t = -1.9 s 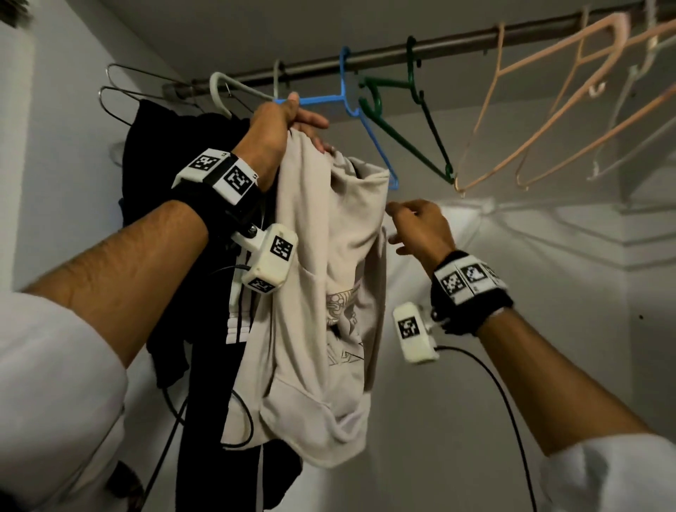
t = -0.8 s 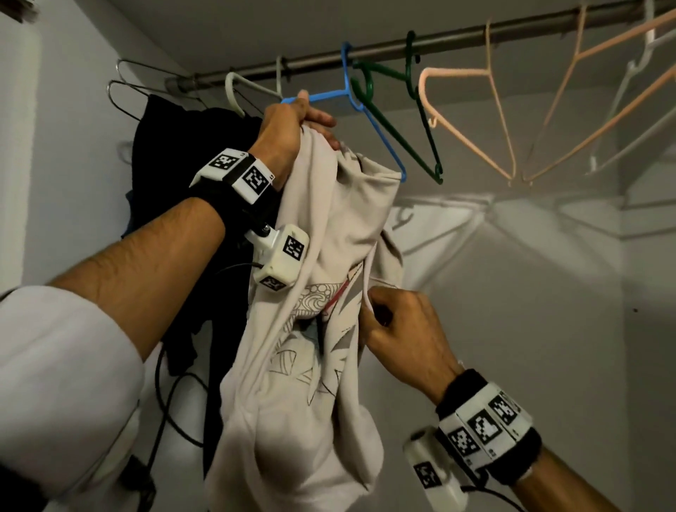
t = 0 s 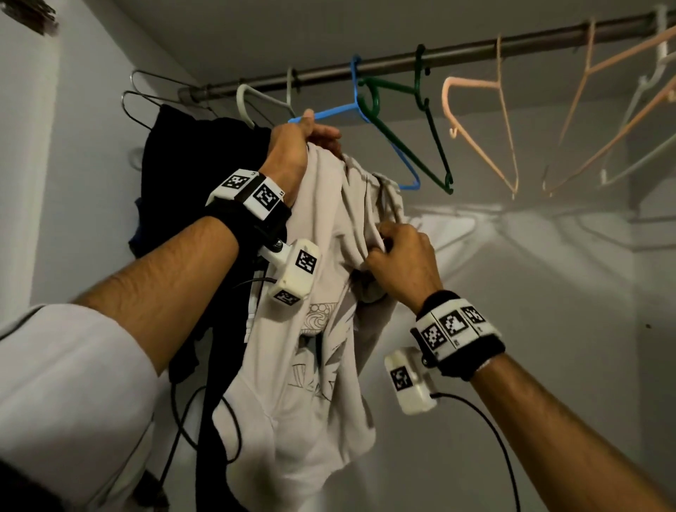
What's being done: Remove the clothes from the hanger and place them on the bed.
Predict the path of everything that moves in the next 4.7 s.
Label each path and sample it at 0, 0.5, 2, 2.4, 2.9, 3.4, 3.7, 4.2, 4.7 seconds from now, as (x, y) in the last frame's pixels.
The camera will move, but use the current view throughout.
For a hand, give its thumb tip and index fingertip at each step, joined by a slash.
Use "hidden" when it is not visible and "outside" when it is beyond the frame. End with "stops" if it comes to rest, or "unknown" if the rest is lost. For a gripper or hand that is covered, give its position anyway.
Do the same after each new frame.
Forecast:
cream printed sweatshirt: (317, 322) (317, 338) (324, 360) (337, 363) (343, 357) (353, 345) (347, 346) (359, 347) (375, 343)
left hand: (308, 113)/(339, 140) (308, 120)/(340, 145) (312, 125)/(344, 149) (317, 126)/(349, 154) (317, 130)/(345, 153) (316, 130)/(342, 154) (313, 123)/(339, 149) (320, 125)/(349, 152) (314, 121)/(338, 141)
right hand: (379, 256)/(386, 258) (363, 316)/(375, 331) (364, 287)/(367, 301) (363, 228)/(371, 254) (357, 234)/(339, 231) (353, 216)/(335, 222) (338, 215)/(328, 213) (346, 167)/(338, 176) (365, 249)/(359, 270)

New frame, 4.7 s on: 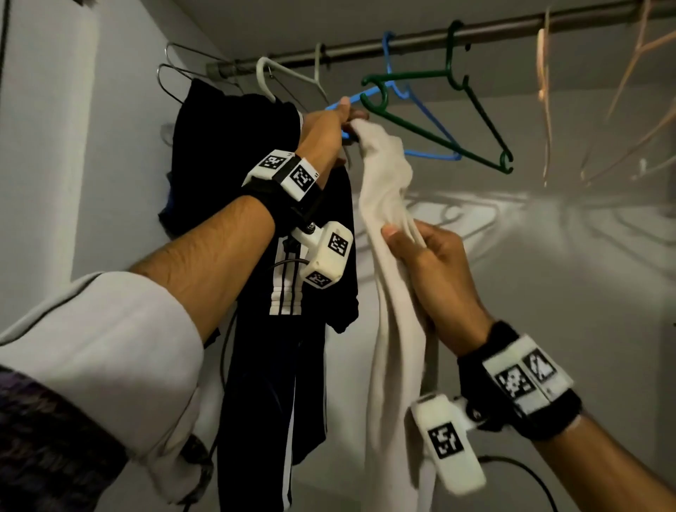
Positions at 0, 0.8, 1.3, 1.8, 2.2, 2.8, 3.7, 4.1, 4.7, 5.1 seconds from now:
cream printed sweatshirt: (396, 322) (362, 374) (304, 356) (271, 409) (293, 395) (276, 384) (292, 344) (306, 401) (299, 346) (295, 391)
navy track pants with white stripes: (285, 333) (285, 333) (254, 278) (297, 235) (292, 225) (291, 205) (269, 180) (299, 233) (266, 167) (285, 235)
blue plastic hanger: (396, 118) (374, 107) stops
white plastic hanger: (296, 79) (296, 79) (315, 91) (316, 103) stops
left hand: (344, 99)/(367, 120) (258, 104)/(266, 101) (306, 70)/(301, 91) (285, 72)/(276, 99) (280, 72)/(264, 105) (272, 75)/(264, 113) (268, 73)/(270, 111) (262, 80)/(287, 114) (275, 72)/(294, 108) (266, 74)/(291, 105)
right hand: (391, 229)/(385, 249) (346, 196)/(357, 216) (294, 156)/(309, 180) (246, 275)/(275, 299) (271, 228)/(296, 242) (285, 222)/(299, 245) (279, 158)/(294, 182) (282, 278)/(301, 299) (270, 140)/(292, 171) (281, 260)/(310, 280)

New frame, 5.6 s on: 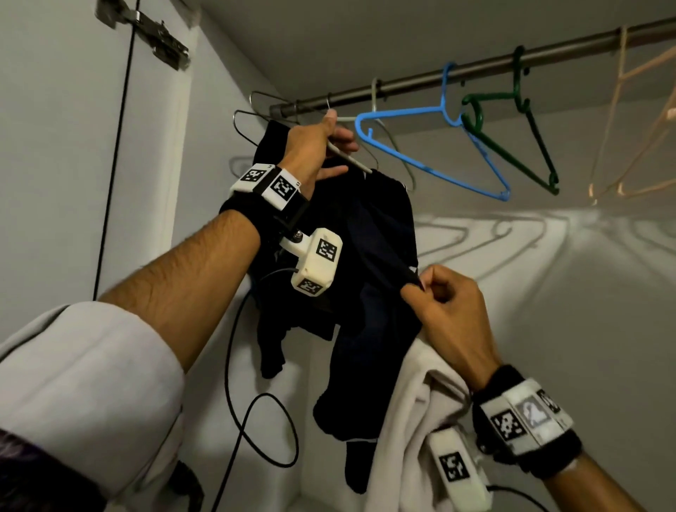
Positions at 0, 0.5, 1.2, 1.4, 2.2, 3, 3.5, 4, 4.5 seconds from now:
cream printed sweatshirt: (412, 433) (397, 378) (372, 431) (374, 451) (366, 405) (403, 426) (378, 416) (420, 449) (384, 433)
navy track pants with white stripes: (370, 296) (316, 409) (350, 289) (351, 298) (338, 245) (347, 323) (341, 306) (363, 330) (344, 324)
white plastic hanger: (372, 143) (359, 142) (369, 150) (373, 150) (377, 150) (384, 147) (381, 145) (388, 150) (379, 149)
left hand: (329, 112)/(351, 137) (316, 110)/(332, 137) (320, 135)/(329, 163) (318, 130)/(328, 157) (331, 138)/(346, 164) (329, 140)/(355, 161) (336, 139)/(360, 155) (338, 146)/(362, 164) (335, 140)/(358, 160)
right hand: (405, 289)/(428, 307) (370, 184)/(390, 208) (337, 305)/(363, 331) (319, 332)/(351, 358) (346, 210)/(359, 233) (366, 255)/(379, 272) (364, 237)/(380, 265) (386, 271)/(390, 286) (365, 261)/(378, 278)

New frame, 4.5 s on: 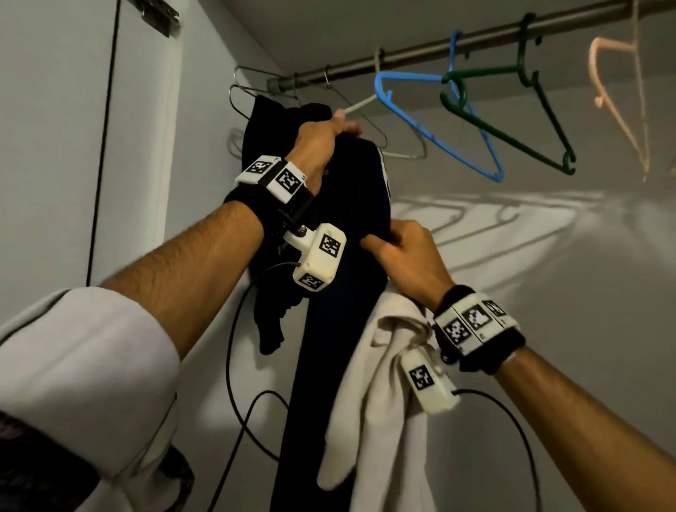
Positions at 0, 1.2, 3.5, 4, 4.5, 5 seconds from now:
cream printed sweatshirt: (380, 406) outside hidden hidden hidden hidden
navy track pants with white stripes: (343, 301) (411, 438) hidden hidden hidden hidden
left hand: (337, 113)/(361, 134) (363, 317)/(367, 311) unknown
right hand: (365, 238)/(378, 256) (440, 334)/(444, 347) unknown

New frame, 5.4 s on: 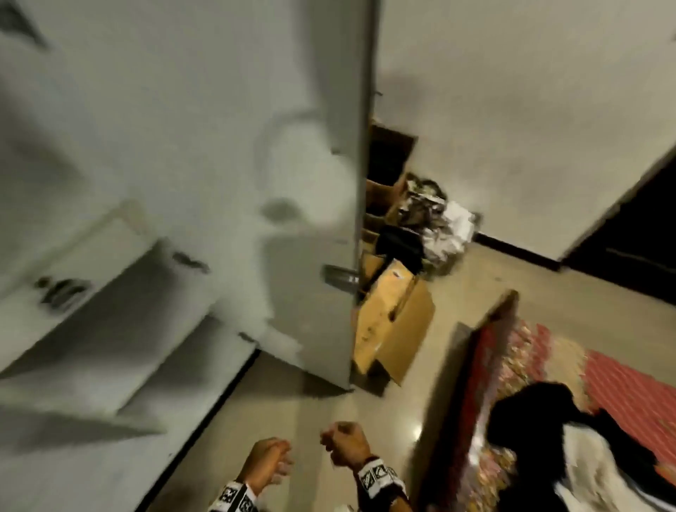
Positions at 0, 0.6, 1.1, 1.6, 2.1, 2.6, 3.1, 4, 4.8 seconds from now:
left hand: (289, 453)/(292, 458) outside unknown
right hand: (328, 443)/(324, 454) outside unknown

